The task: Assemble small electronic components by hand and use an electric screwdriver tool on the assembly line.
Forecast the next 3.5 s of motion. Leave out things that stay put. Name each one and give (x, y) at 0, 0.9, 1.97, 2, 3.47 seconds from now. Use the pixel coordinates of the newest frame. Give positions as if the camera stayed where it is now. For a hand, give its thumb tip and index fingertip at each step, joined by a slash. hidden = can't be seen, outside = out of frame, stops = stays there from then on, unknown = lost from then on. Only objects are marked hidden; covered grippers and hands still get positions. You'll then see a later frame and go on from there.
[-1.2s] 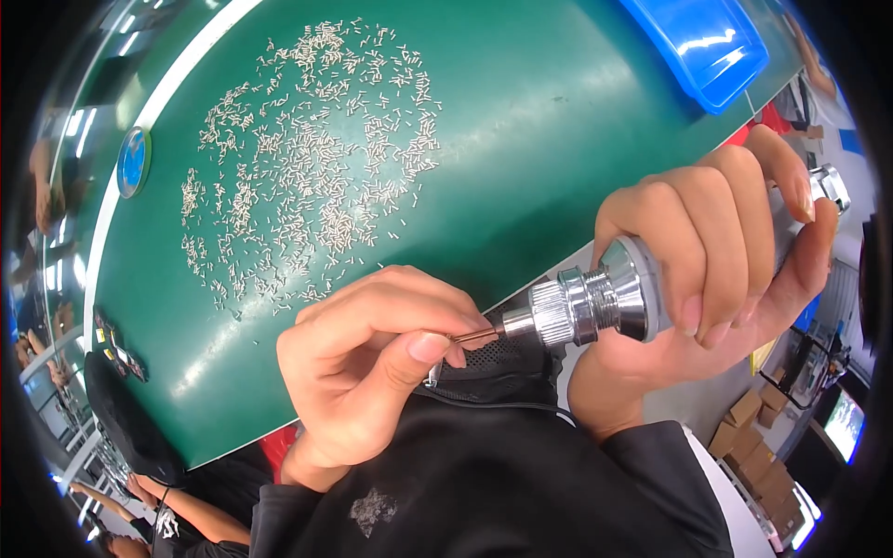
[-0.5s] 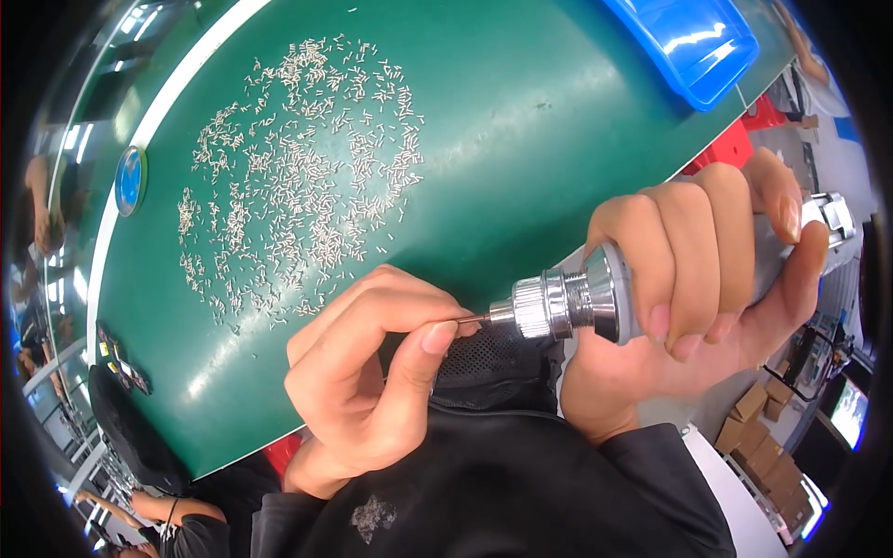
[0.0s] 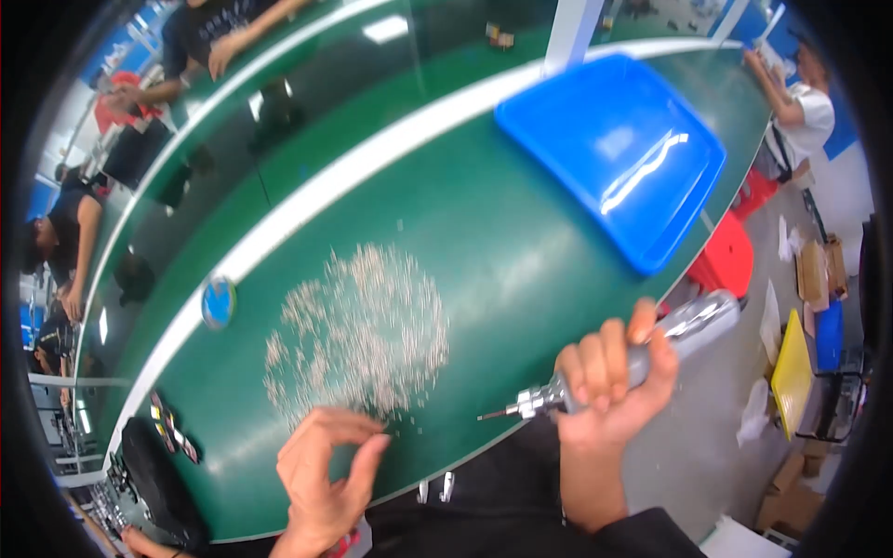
silver electric screwdriver: (628, 365) (643, 319) (606, 404) (604, 405) (649, 350)
small circuit board assembly with yellow-taped battery: hidden (489, 49) (541, 360) (541, 361) (555, 389)
left hand: (392, 437)/(368, 428) (485, 63)/(477, 41) (508, 372)/(534, 339) (508, 373)/(532, 341) (513, 393)/(535, 371)
right hand: (663, 328)/(639, 335) (632, 321)/(612, 331) (582, 410)/(571, 414) (576, 412)/(564, 415) (738, 309)/(681, 321)

